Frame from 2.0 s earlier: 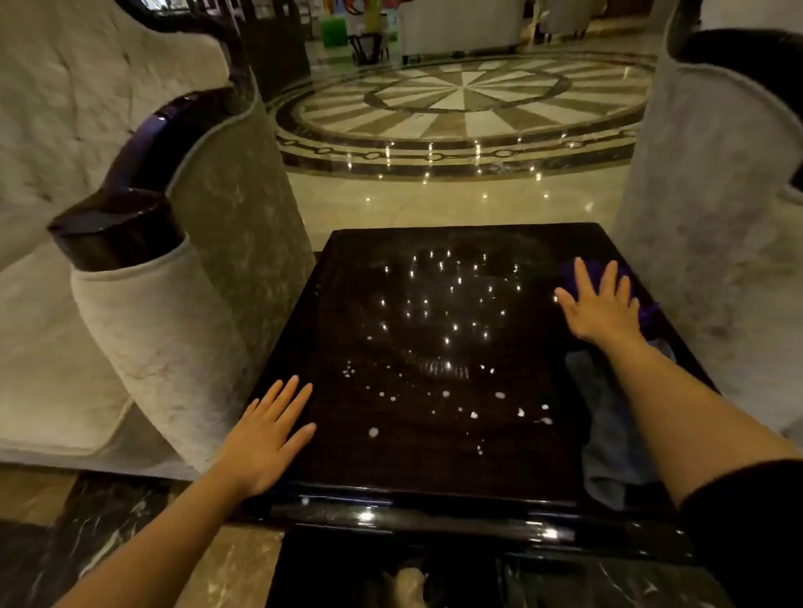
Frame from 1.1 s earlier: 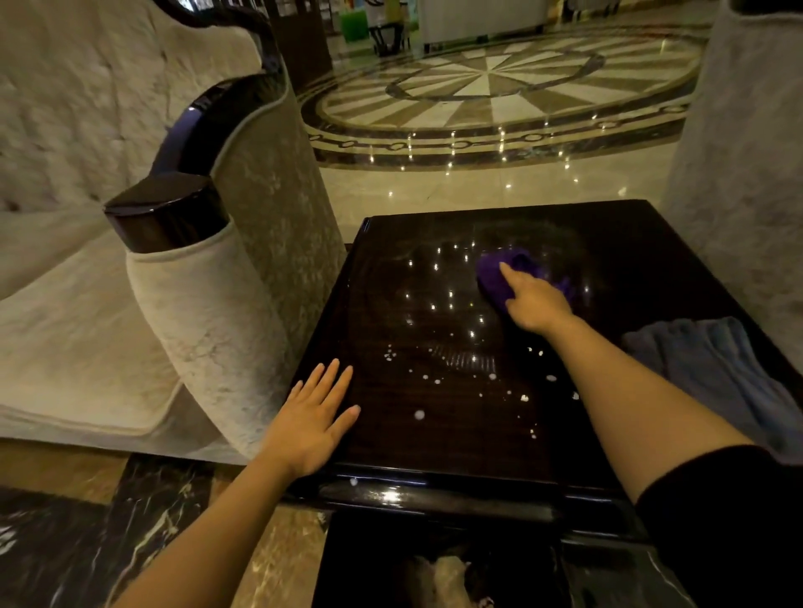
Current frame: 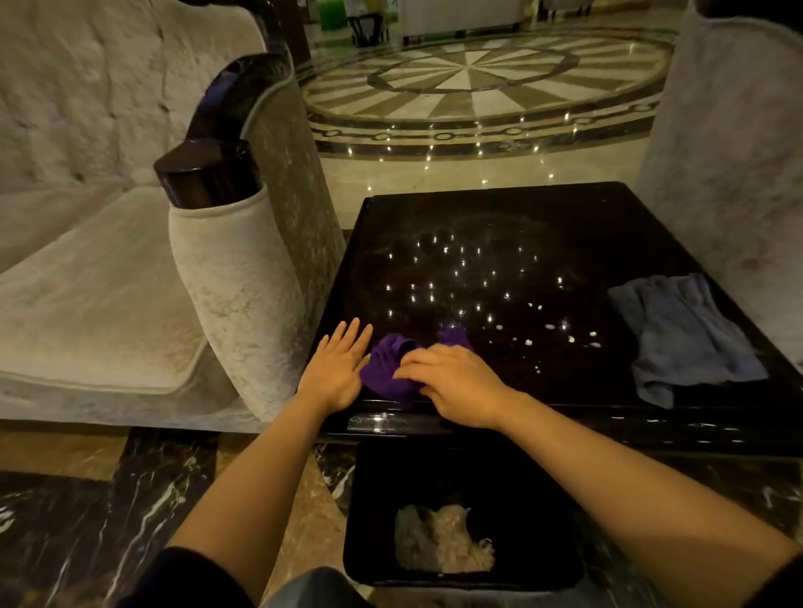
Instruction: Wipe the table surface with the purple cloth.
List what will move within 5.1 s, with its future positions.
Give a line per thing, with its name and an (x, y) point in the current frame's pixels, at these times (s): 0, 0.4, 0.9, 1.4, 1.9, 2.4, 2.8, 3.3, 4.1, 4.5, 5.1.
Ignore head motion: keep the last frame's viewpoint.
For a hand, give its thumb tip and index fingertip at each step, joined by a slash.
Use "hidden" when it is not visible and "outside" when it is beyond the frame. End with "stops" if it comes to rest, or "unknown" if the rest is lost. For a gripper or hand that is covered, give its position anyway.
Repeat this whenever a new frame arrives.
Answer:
purple cloth: (408, 364) (413, 400) (440, 415) (573, 283) (557, 300) (463, 357) (431, 450) (461, 439) (489, 417) (493, 405) (581, 266)
left hand: (368, 355)/(366, 322) (370, 352)/(366, 321) (371, 352)/(366, 321) (370, 350)/(365, 321) (370, 351)/(365, 322) (370, 352)/(365, 323) (370, 351)/(363, 324) (424, 513)/(435, 456) (467, 556)/(469, 492) (484, 563)/(486, 493) (410, 338)/(398, 303)
right hand: (418, 387)/(389, 370) (403, 426)/(378, 401) (470, 429)/(422, 414) (582, 301)/(582, 278) (551, 293)/(553, 277) (458, 358)/(444, 338) (433, 467)/(418, 448) (467, 435)/(455, 407) (488, 403)/(479, 377) (492, 386)/(486, 359) (586, 256)/(586, 234)

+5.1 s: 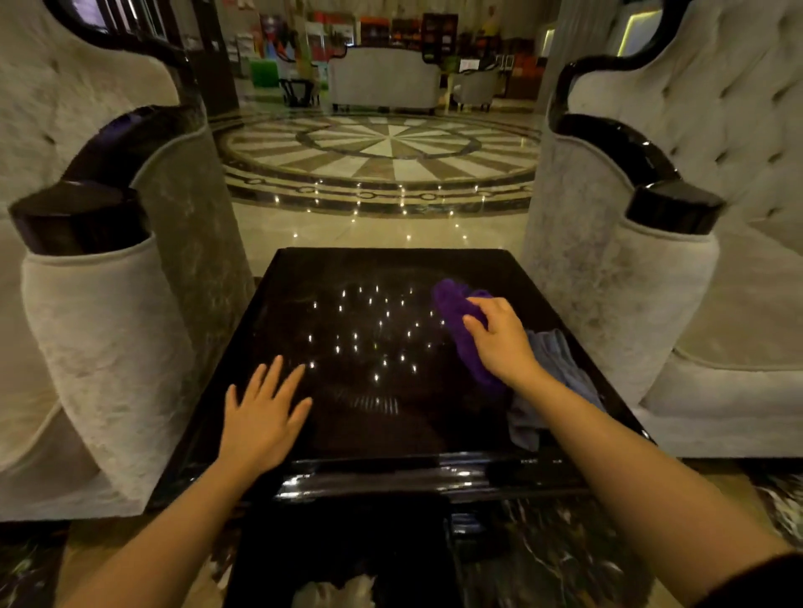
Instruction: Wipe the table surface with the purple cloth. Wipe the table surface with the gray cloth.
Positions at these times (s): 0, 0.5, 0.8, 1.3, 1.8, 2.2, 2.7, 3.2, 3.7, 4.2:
purple cloth: (464, 323) (506, 290) (508, 295) (513, 303) stops
gray cloth: (552, 382) (552, 382) (552, 382) (552, 382) (518, 381) (395, 322) (349, 329) (309, 435) (412, 359) (461, 328)
left hand: (307, 394)/(296, 358) (297, 376)/(281, 347) (296, 379)/(283, 350) (298, 384)/(287, 355) (294, 383)/(286, 356) (251, 387)/(240, 360) (254, 387)/(248, 359) (255, 392)/(251, 364) (271, 386)/(264, 352) (291, 386)/(285, 355)
right hand: (466, 315)/(467, 296) (500, 289)/(506, 282) (495, 293)/(507, 284) (503, 358)/(525, 327) (507, 371)/(506, 344) (385, 317)/(377, 292) (338, 335)/(332, 318) (311, 459)/(283, 443) (413, 358)/(389, 342) (443, 318)/(448, 298)

